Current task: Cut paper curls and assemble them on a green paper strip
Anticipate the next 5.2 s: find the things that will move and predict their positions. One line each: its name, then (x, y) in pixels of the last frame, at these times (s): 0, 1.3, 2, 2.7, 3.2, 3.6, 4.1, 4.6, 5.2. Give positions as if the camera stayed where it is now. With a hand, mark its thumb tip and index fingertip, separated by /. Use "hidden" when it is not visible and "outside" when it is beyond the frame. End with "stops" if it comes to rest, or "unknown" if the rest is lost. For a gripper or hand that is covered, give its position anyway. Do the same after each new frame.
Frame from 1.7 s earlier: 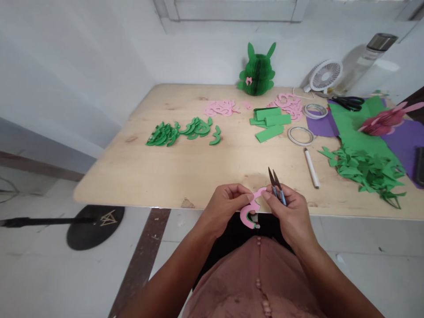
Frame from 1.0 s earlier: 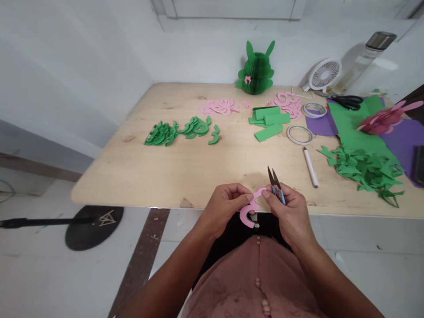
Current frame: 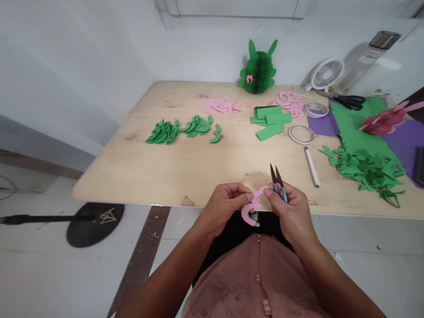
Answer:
pink paper curl cutout: (254, 204) (254, 204) (252, 203) (247, 194) (249, 192) stops
blue-handled thread snips: (278, 185) (279, 184) (277, 183) (266, 200) stops
left hand: (257, 196)/(254, 200) (259, 199)/(254, 202) (257, 197)/(253, 201) (251, 189)/(247, 190) (255, 186)/(251, 189) stops
right hand: (263, 191)/(267, 192) (264, 189)/(266, 191) (265, 187)/(265, 190) (267, 200)/(266, 218) (267, 200)/(262, 212) (268, 199)/(261, 210) (267, 199)/(261, 211) (266, 200)/(262, 211) (267, 198)/(265, 212)

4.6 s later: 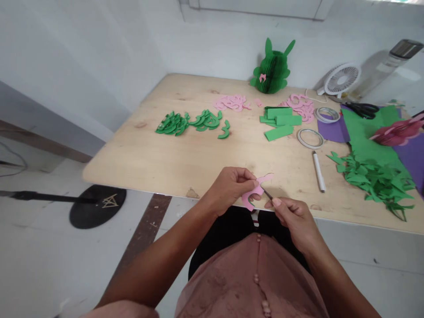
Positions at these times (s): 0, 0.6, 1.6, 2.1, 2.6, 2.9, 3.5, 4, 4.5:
right hand: (271, 200)/(265, 211) (272, 198)/(268, 211) (272, 200)/(268, 212) (280, 199)/(277, 215) unknown

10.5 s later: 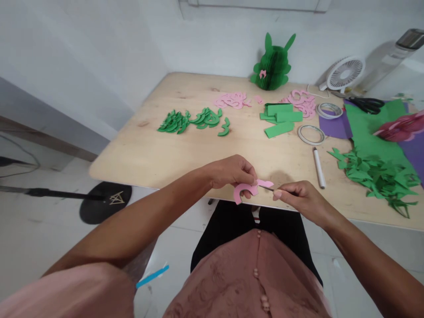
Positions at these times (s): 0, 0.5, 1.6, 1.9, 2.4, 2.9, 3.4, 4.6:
blue-handled thread snips: (274, 191) (274, 190) (269, 195) (268, 195) stops
right hand: (274, 192)/(275, 204) (273, 193)/(277, 206) (269, 199)/(265, 211) (268, 199)/(265, 210) (266, 199)/(263, 211) (265, 199)/(265, 213) (266, 198)/(262, 208) (266, 197)/(262, 206)

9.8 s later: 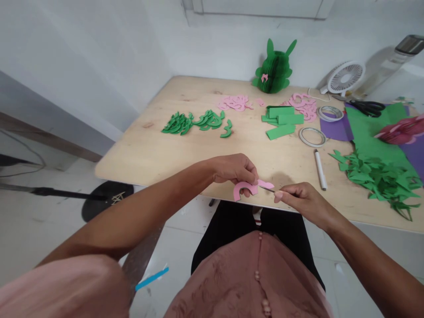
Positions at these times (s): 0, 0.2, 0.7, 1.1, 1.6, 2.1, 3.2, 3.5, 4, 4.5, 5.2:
pink paper curl cutout: (252, 187) (252, 187) (253, 187) (253, 187) (252, 186) (252, 183) (256, 183) (256, 183) (256, 186) (258, 193) (260, 193)
blue-handled thread snips: (275, 192) (275, 192) (275, 190) (275, 190) (275, 190) (271, 192) (271, 192) (270, 192) (270, 193) (288, 181) (284, 180)
left hand: (258, 187)/(256, 186) (258, 187)/(256, 186) (257, 186)/(256, 185) (258, 186)/(257, 185) (259, 185)/(257, 184) (260, 180)/(255, 180) (263, 179)/(257, 180) (263, 180)/(256, 182) (262, 183)/(256, 184) (265, 189)/(258, 189) (273, 196)/(266, 198)
right hand: (274, 195)/(276, 207) (274, 194)/(276, 206) (274, 193)/(276, 205) (274, 193)/(276, 205) (275, 195)/(279, 207) (271, 195)/(268, 206) (269, 196)/(266, 205) (270, 196)/(265, 205) (270, 198)/(264, 205) (278, 184)/(271, 184) (269, 181)/(269, 184)

